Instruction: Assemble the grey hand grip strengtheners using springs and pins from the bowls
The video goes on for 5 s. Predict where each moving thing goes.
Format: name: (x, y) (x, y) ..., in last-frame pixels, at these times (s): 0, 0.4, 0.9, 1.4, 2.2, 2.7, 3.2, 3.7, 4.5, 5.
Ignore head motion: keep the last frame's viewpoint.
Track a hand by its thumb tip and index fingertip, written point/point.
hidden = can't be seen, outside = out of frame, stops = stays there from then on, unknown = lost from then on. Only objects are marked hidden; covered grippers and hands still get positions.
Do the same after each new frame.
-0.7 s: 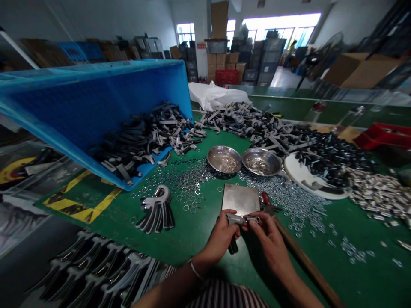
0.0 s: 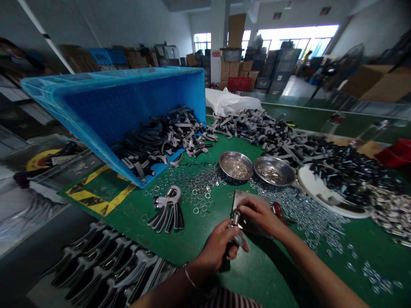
short grey grip handle: (236, 240) (210, 205) (241, 226) (248, 220) (250, 209) (253, 227) (252, 228) (248, 229) hidden hidden
steel coil spring: (236, 219) (205, 197) (237, 208) (243, 207) (242, 195) (243, 207) (251, 216) (245, 215) (257, 238) (255, 233)
black-knobbed adjusting screw: hidden (233, 198) (247, 220) (257, 214) (272, 206) (266, 229) (261, 233) (255, 235) (260, 241) (263, 244)
left hand: (238, 223)/(239, 231) (214, 195)/(215, 203) (243, 210)/(245, 212) (250, 209)/(250, 213) (250, 195)/(250, 203) (251, 210)/(253, 217) (258, 224)/(256, 227) (250, 220)/(248, 225) (265, 236)/(263, 237) (263, 231)/(262, 233)
right hand: (240, 209)/(239, 214) (234, 196)/(234, 200) (252, 218)/(247, 222) (265, 228)/(258, 214) (286, 196)/(285, 190) (269, 236)/(268, 231) (263, 233)/(260, 250) (256, 244)/(256, 243) (264, 238)/(257, 261) (269, 237)/(263, 256)

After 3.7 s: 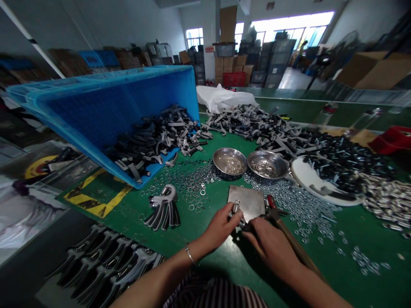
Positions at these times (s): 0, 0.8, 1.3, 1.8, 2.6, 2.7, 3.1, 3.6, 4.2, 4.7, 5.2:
short grey grip handle: (239, 222) hidden hidden (246, 204) (246, 204) (246, 206) (244, 207) (244, 206) (250, 210) hidden hidden
steel coil spring: (235, 208) (246, 229) (245, 224) (254, 202) (254, 202) (254, 203) (252, 203) (251, 203) (263, 209) hidden hidden
black-knobbed adjusting screw: (246, 227) (251, 232) (254, 235) (247, 214) (247, 214) (246, 215) (244, 216) (244, 214) (255, 222) hidden hidden
wooden-handled claw hammer: (283, 228) (283, 228) (283, 228) (285, 222) (283, 220) (284, 219) (288, 215) (266, 206) (285, 211) stops
left hand: (240, 212)/(240, 217) (254, 227)/(253, 228) (253, 222)/(252, 224) (262, 176)/(260, 176) (261, 185)/(257, 187) (250, 194)/(245, 197) (248, 198)/(242, 199) (247, 219)/(244, 186) (251, 208)/(250, 184) (222, 132)/(227, 130) (227, 126)/(224, 123)
right hand: (246, 234)/(248, 234) (254, 229)/(249, 251) (258, 228)/(254, 246) (288, 230)/(279, 239) (290, 226)/(288, 235) (290, 227)/(289, 237) (297, 230)/(291, 230) (283, 220)/(272, 203) (259, 209)/(257, 210) unknown

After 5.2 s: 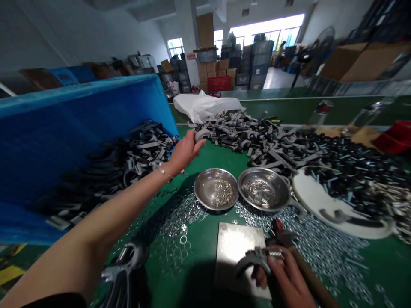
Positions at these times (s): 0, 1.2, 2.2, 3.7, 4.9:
short grey grip handle: hidden outside (242, 269) (248, 267) (247, 269)
long hooked grey grip handle: (201, 134) outside (231, 250) (238, 247) (243, 247)
steel coil spring: hidden outside (248, 252) (250, 248) (251, 253)
wooden-handled claw hammer: (292, 252) (292, 252) (292, 252) (292, 252) (337, 266)
left hand: (206, 147)/(202, 144) outside (256, 190)/(256, 193) (246, 274)/(243, 265) (243, 280)/(236, 237)

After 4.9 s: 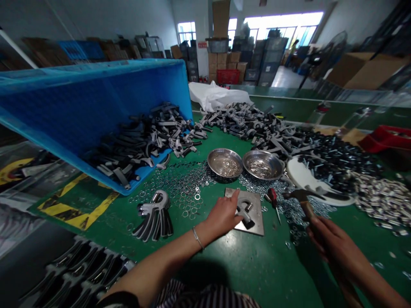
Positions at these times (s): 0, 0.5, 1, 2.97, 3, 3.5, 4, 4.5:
short grey grip handle: (245, 217) (238, 215) (237, 218) (237, 216) (237, 216) (237, 216) (237, 216) (236, 219)
long hooked grey grip handle: (243, 204) (252, 215) (250, 214) (249, 215) (249, 215) (249, 215) (249, 218) (249, 219)
steel coil spring: (249, 207) (244, 201) (239, 201) (240, 201) (240, 201) (240, 201) (239, 200) hidden
black-knobbed adjusting screw: (250, 224) hidden hidden (228, 207) (228, 207) (228, 207) hidden hidden
wooden-handled claw hammer: (308, 210) (315, 220) stops
red-handled screwdriver: (273, 196) (270, 193) (269, 188) hidden hidden hidden (265, 197) (265, 197)
left hand: (243, 217)/(240, 192) (244, 220)/(239, 202) (242, 216)/(236, 206) (226, 166)/(227, 167) (226, 166)/(227, 167) (229, 169)/(228, 170) (233, 201)/(233, 204) (243, 207)/(240, 207)
right hand: (313, 219)/(308, 228) (268, 197)/(274, 201) (260, 191)/(260, 194) (232, 167)/(232, 169) (232, 167)/(232, 169) (250, 188)/(250, 192) (245, 208)/(245, 210) (249, 213)/(243, 209)

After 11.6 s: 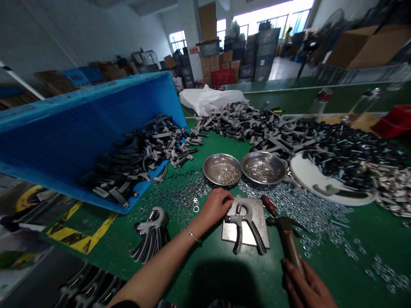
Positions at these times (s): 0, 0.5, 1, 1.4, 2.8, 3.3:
wooden-handled claw hammer: (290, 240) (289, 242) (289, 239) (277, 202) hidden (286, 245)
left hand: (231, 201)/(233, 202) (239, 201)/(239, 203) (239, 206)/(238, 207) (232, 223)/(232, 218) (174, 208)/(178, 202) (195, 196)/(199, 198)
right hand: (286, 263)/(285, 263) (287, 261)/(285, 265) (291, 262)/(288, 269) (279, 222)/(274, 222) unknown

